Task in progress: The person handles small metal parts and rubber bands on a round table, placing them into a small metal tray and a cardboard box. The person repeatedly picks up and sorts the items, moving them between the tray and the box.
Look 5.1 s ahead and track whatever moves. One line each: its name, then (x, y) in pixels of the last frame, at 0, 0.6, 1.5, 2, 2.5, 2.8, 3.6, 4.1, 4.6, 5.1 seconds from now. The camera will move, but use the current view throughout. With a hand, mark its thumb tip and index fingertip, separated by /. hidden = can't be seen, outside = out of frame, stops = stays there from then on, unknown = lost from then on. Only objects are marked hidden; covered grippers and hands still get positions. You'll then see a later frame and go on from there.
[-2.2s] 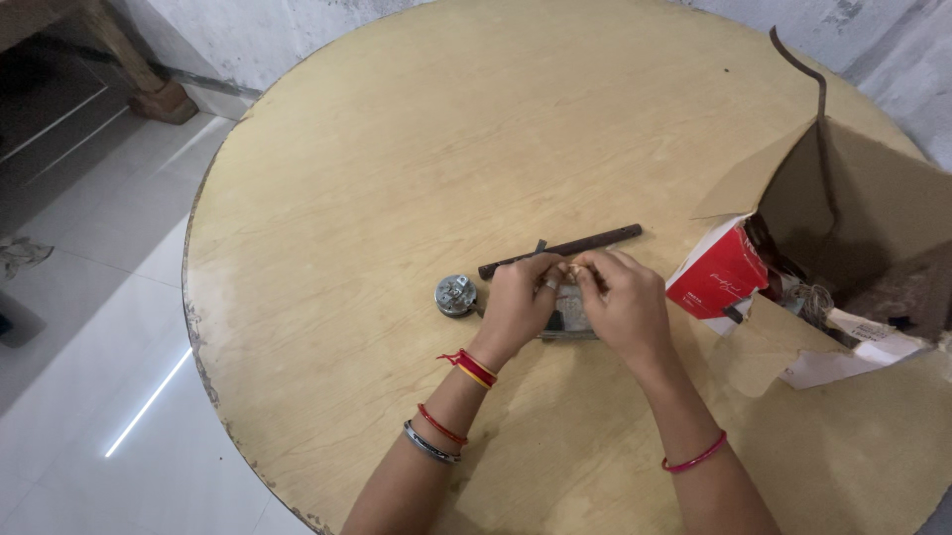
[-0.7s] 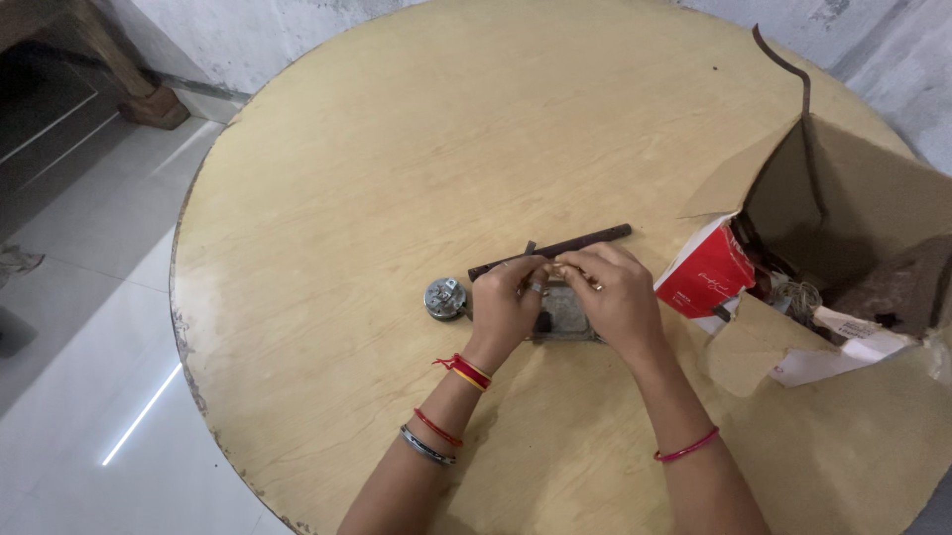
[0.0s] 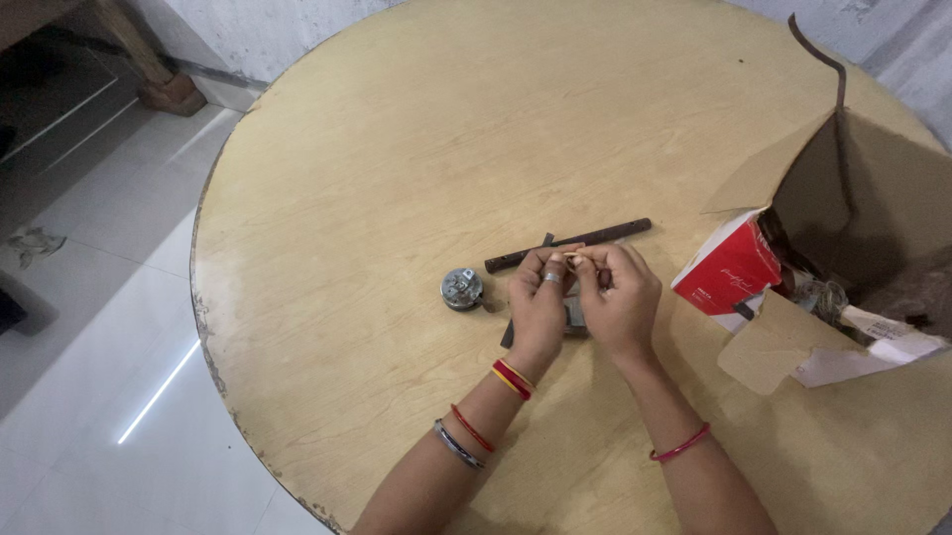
left hand: (558, 256)/(575, 253) (563, 251)/(579, 250) (569, 271)/(574, 274) (573, 260)/(582, 275) (560, 258)/(589, 249) (565, 253)/(574, 253) (564, 265)/(572, 267) (562, 263)/(569, 264) (562, 270)/(570, 270) (561, 269)/(570, 274)

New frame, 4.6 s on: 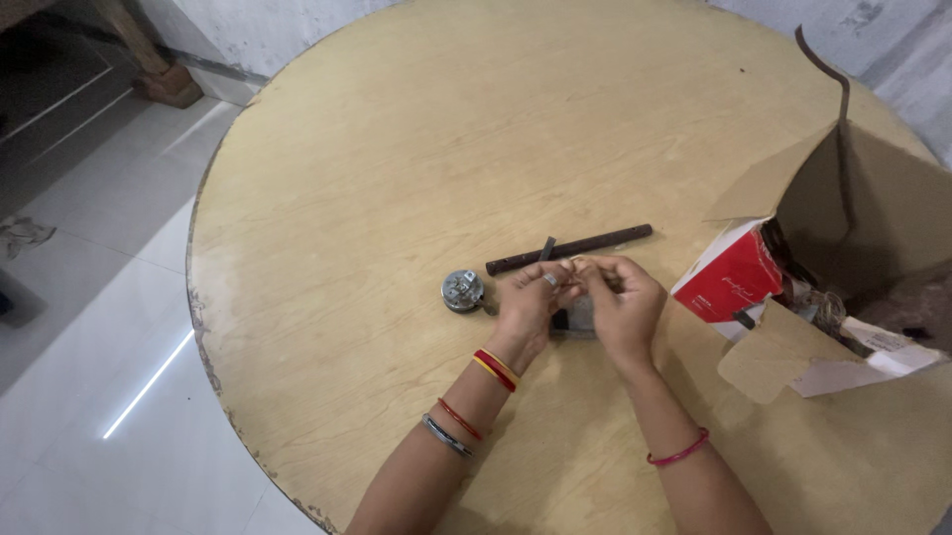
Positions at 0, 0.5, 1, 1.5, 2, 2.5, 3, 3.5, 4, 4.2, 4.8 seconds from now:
right hand: (584, 262)/(582, 259) (583, 266)/(580, 264) (595, 262)/(589, 261) (589, 273)/(583, 263) (589, 274)/(583, 267) (588, 269)/(587, 252) (579, 283)/(582, 247) (572, 290)/(567, 247) (571, 284)/(573, 255) stops

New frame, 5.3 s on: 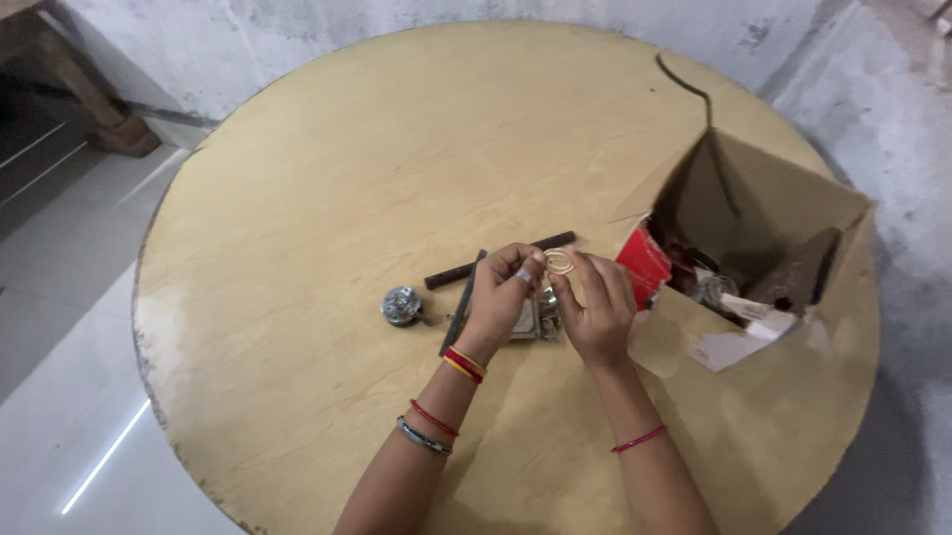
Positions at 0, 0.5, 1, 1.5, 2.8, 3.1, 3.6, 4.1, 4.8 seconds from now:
coiled beige rubber band: (558, 262) (660, 249) hidden hidden hidden hidden hidden hidden hidden
small square metal tray: (519, 317) (519, 317) (519, 317) (507, 313) (500, 311) (501, 312) (498, 313) (490, 329) (484, 345)
short dark grey rod: (463, 303) (463, 303) (463, 303) (463, 303) (463, 303) (465, 296) (460, 296) (443, 277) (442, 281)
left hand: (539, 256)/(546, 264) (636, 244)/(643, 248) (638, 264)/(646, 247) (476, 291)/(476, 268) (462, 320)/(449, 303) (460, 317)/(448, 309) (453, 311)/(444, 306) (437, 293)/(432, 296) (436, 298)/(430, 301)
right hand: (554, 269)/(573, 247) (650, 262)/(665, 255) (661, 268)/(723, 255) (508, 301)/(512, 284) (550, 308)/(540, 282) (502, 355)/(512, 274) (493, 349)/(501, 271) (483, 375)/(486, 297) (484, 400)/(475, 310)

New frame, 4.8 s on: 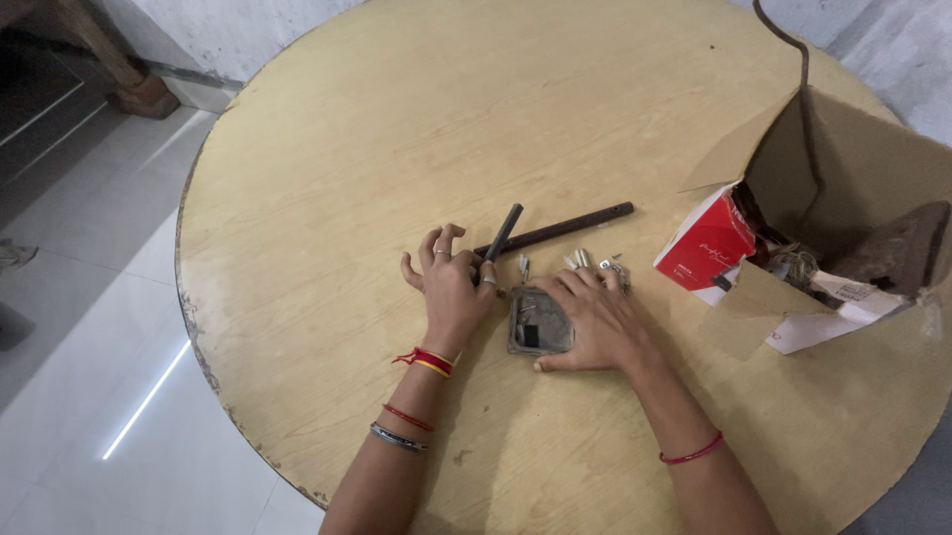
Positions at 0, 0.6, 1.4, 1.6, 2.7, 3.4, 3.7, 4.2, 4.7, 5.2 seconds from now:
small square metal tray: (541, 321) (528, 321) (543, 331) (543, 331) (543, 331) (543, 331) (545, 336) (548, 338) (554, 337) (561, 329)
bunch of small metal screws and clips: (611, 272) (611, 272) (611, 272) (611, 272) (585, 285) (585, 288) (582, 288) (588, 287) (594, 287) (584, 284)
left hand: (489, 271)/(481, 273) (490, 274)/(481, 274) (493, 277)/(481, 267) (495, 280)/(483, 272) (518, 295)/(516, 298) (516, 293)/(520, 297) (534, 311)/(539, 302) (537, 311)/(537, 300) (535, 308)/(537, 301) (531, 305)/(542, 300)
right hand: (540, 376)/(529, 284) (495, 339)/(509, 292) (509, 294)/(518, 266) (519, 287)/(532, 266) (584, 292)/(561, 261) (571, 303)/(560, 260) (563, 302)/(559, 265) (570, 279)/(576, 270) (567, 275)/(588, 277) (565, 260)/(563, 259)

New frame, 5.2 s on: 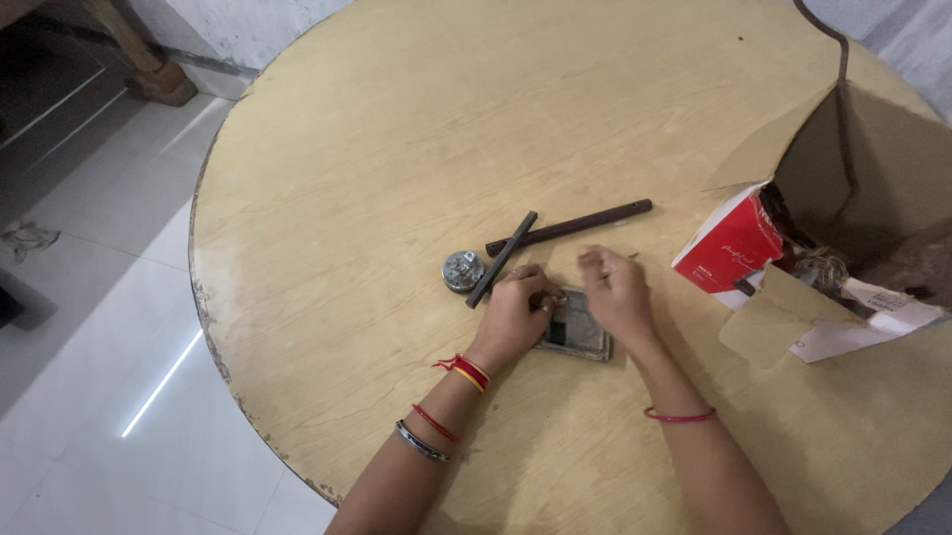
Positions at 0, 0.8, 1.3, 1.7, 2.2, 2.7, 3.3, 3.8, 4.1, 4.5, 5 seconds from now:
bunch of small metal screws and clips: (601, 279) (579, 320) (576, 320) (570, 329) (560, 331) (559, 329) (559, 330) (569, 331) (570, 325) (583, 324) (581, 326)
shiny brass tube: (604, 262) (604, 262) (604, 262) (604, 262) (604, 268) (606, 268) (558, 291) (575, 318) (579, 319) (586, 319) (587, 315)
left hand: (545, 299)/(557, 294) (545, 302)/(553, 291) (543, 300)/(557, 290) (539, 312)/(560, 300) (536, 311)/(560, 302) (527, 301)/(549, 288) (530, 295)/(551, 277) (571, 306)/(572, 295) (595, 339)/(579, 285) (604, 349)/(597, 290) (565, 271)/(574, 271)
right hand: (582, 254)/(580, 253) (566, 275)/(559, 291) (647, 237)/(627, 238) (622, 252)/(616, 227) (621, 246)/(618, 236) (612, 275)/(617, 268) (574, 305)/(571, 294) (607, 317)/(597, 288) (623, 315)/(617, 283) (622, 305)/(614, 280) (624, 300)/(617, 282)

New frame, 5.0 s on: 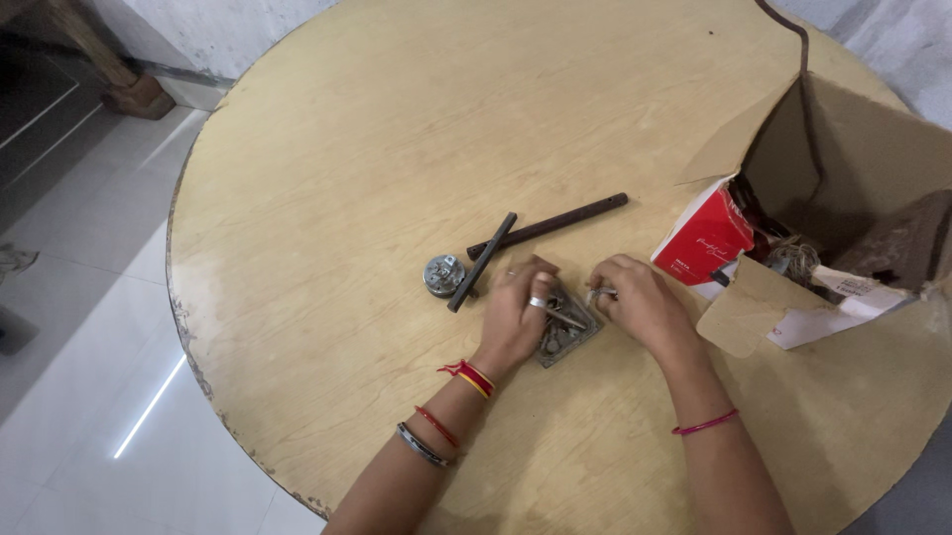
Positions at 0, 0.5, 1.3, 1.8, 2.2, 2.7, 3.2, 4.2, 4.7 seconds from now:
small square metal tray: (562, 324) (566, 326) (566, 329) (566, 329) (566, 329) (566, 329) (579, 332) stops
bunch of small metal screws and clips: (561, 327) (563, 328) (562, 331) (562, 331) (562, 331) (562, 331) (573, 333) stops
shiny brass tube: (564, 317) (567, 319) (568, 321) (568, 321) (568, 321) (568, 321) (581, 324) stops
left hand: (543, 273)/(552, 272) (535, 301)/(553, 280) (527, 307)/(552, 285) (531, 316)/(559, 291) (531, 313)/(562, 292) (532, 309)/(563, 288) (533, 323)/(565, 299) (540, 329)/(570, 303) (546, 317)/(578, 293)
right hand: (603, 299)/(596, 281) (600, 298)/(596, 287) (568, 318)/(559, 307) (589, 295)/(583, 273) (622, 273)/(605, 253) (622, 325)/(597, 284) (614, 303)/(612, 291) (599, 292)/(601, 280) (624, 284)/(591, 256)

